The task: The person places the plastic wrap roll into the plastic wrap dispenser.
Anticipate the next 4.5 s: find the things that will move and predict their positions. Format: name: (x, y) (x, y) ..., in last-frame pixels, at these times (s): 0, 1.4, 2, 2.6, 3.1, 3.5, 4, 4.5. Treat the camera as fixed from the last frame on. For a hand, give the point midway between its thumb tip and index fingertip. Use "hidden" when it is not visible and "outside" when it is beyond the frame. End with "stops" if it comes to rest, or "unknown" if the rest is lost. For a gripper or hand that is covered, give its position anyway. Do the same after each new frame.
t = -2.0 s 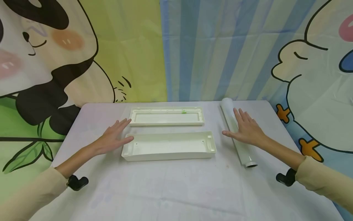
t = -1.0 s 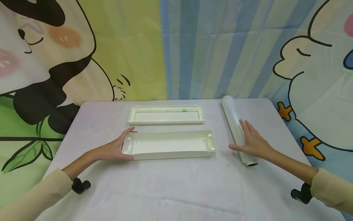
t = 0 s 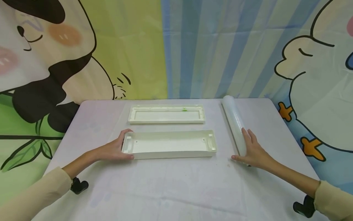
plastic wrap roll: (237, 126) (237, 126) (237, 126) (238, 126) (239, 126) (243, 124) (247, 121) (250, 119)
right hand: (237, 144) (242, 143) (242, 144) (242, 143) (247, 144) (254, 142) (262, 138) (266, 132)

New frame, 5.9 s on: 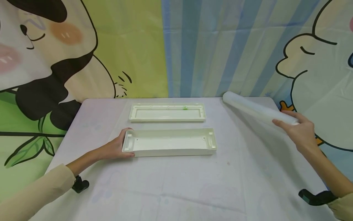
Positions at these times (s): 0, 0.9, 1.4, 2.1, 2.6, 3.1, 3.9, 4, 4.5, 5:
plastic wrap roll: (258, 110) (258, 111) (246, 115) (192, 130) (172, 136) stops
right hand: (279, 115) (294, 112) (281, 112) (226, 122) (202, 124) (200, 127) (198, 126) (198, 127) (196, 129) (195, 135)

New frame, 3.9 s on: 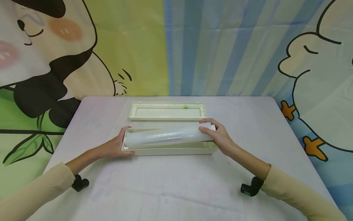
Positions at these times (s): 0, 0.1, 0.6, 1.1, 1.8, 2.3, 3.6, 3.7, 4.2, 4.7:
right hand: (199, 126) (198, 126) (197, 129) (195, 134) (194, 138) (193, 139) (188, 140) (188, 140) (187, 140) (198, 125)

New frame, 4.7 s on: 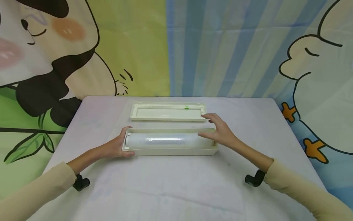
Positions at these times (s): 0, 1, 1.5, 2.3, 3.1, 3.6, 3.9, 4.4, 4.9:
white dispenser lid with green label: (168, 112) (168, 112) (167, 111) (171, 110) (172, 114) (170, 116) (170, 116) (175, 119) (176, 119)
left hand: (131, 141) (131, 141) (131, 142) (131, 141) (131, 141) (124, 117) (128, 116) (130, 121) (132, 119)
right hand: (199, 126) (198, 111) (197, 112) (200, 110) (209, 115) (209, 115) (208, 115) (214, 105) (213, 108)

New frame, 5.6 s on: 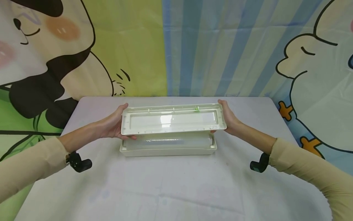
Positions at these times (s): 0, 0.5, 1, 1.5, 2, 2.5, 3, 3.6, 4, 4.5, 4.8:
white dispenser lid with green label: (174, 120) (169, 119) (166, 116) (168, 134) (170, 138) (169, 139) (172, 139) (169, 139) stops
left hand: (132, 112) (127, 110) (123, 118) (129, 138) (132, 145) (131, 146) (134, 146) (130, 145) (129, 142) stops

